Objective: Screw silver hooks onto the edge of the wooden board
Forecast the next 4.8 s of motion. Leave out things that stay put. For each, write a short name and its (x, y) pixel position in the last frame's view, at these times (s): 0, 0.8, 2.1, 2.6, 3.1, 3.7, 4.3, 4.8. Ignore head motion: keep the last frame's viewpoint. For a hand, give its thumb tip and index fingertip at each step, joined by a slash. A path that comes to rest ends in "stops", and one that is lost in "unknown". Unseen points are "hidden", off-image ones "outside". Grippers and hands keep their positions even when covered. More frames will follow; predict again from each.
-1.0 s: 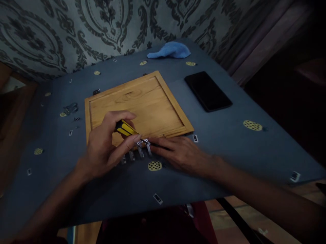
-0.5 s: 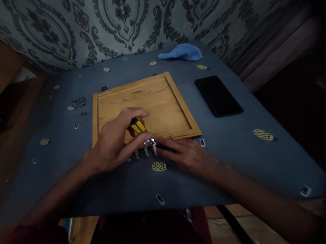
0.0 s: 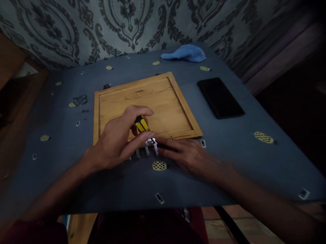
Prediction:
yellow and black screwdriver: (143, 125) (144, 125) (152, 126) (145, 119) (150, 123) (148, 124) (152, 120) (148, 120)
left hand: (152, 132)/(155, 117) (151, 134)/(155, 115) (157, 133)/(169, 114) (146, 126)/(163, 103) (149, 128)/(164, 114) (155, 126)/(165, 105) (159, 126)/(165, 108) (147, 123)/(165, 106)

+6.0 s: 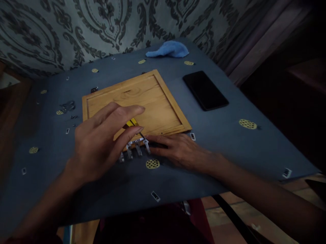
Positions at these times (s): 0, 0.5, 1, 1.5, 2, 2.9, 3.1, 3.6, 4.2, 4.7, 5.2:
yellow and black screwdriver: (132, 123) (131, 124) (130, 123) (133, 122) (136, 128) (131, 124) (134, 125) (136, 128) (137, 132) (134, 129) (133, 127)
left hand: (138, 125)/(144, 109) (130, 128)/(144, 109) (135, 126)/(142, 113) (140, 126)/(143, 107) (137, 131)/(146, 115) (137, 129)/(144, 115) (137, 131)/(147, 117) (138, 131)/(150, 114) (134, 138)/(152, 123) (134, 134)/(146, 119) (133, 133)/(144, 117)

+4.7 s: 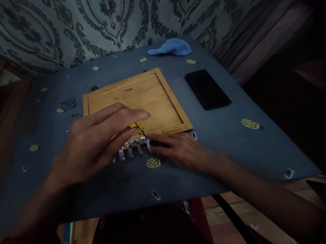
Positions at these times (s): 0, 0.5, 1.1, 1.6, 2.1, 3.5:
yellow and black screwdriver: (136, 126) (135, 124) (140, 129) (134, 123) (122, 119) (139, 123)
left hand: (135, 131)/(148, 116) (135, 130)/(146, 114) (134, 133)/(153, 122) (138, 128)/(150, 105) (129, 122)/(135, 100) (139, 126)/(150, 104)

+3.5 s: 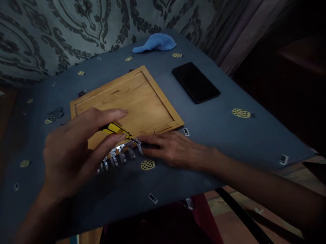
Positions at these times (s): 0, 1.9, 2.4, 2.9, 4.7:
yellow and black screwdriver: (117, 130) (114, 133) (117, 135) (116, 135) (125, 139)
left hand: (119, 133)/(125, 109) (112, 138)/(116, 117) (120, 139)/(125, 121) (115, 141)/(118, 119) (125, 145)/(134, 124)

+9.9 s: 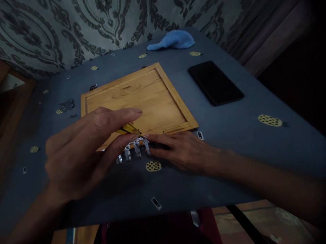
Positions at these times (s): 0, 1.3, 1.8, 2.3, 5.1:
yellow and black screwdriver: (129, 129) (122, 126) (122, 126) hidden hidden
left hand: (130, 134)/(147, 113) (127, 129)/(134, 111) (126, 132)/(135, 109) unknown

